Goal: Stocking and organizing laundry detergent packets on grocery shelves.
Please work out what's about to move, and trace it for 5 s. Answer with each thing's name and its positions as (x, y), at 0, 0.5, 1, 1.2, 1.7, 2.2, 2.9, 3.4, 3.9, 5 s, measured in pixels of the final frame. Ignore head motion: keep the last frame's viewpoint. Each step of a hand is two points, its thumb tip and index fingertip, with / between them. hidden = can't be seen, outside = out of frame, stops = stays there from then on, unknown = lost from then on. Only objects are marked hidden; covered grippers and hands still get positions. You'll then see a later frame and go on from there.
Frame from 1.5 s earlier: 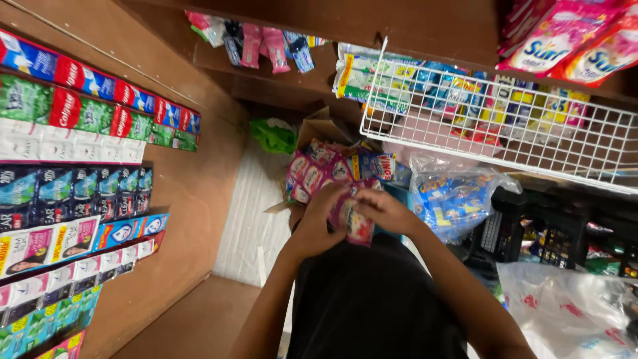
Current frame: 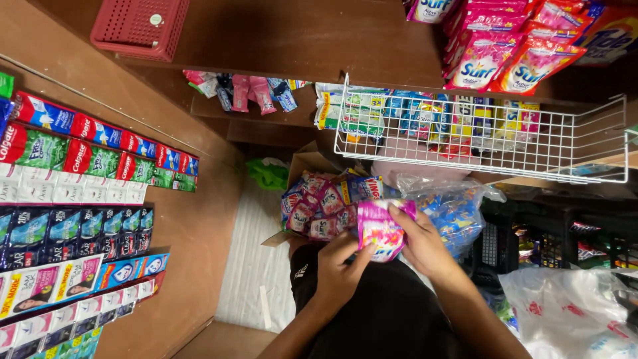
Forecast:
pink Surf detergent sachet strip: (382, 229) (379, 245) (367, 238) (371, 219) (358, 230) (370, 239) (362, 237) (349, 220) (342, 239) (348, 230)
left hand: (372, 244)/(369, 242) (375, 247)/(366, 199) (351, 216)/(373, 198) (366, 239)/(396, 229) (331, 207)/(330, 180) (349, 232)/(362, 226) (365, 233)/(369, 224) (347, 213)/(358, 204) (319, 211)/(329, 207) (337, 226)/(343, 222)
right hand: (395, 208)/(379, 208) (388, 245)/(376, 244) (378, 283)/(360, 257) (356, 262)/(346, 232) (370, 256)/(358, 246) (373, 246)/(362, 238) (371, 238)/(376, 222) (365, 263)/(360, 238) (354, 267)/(349, 264) (362, 205)/(359, 194)

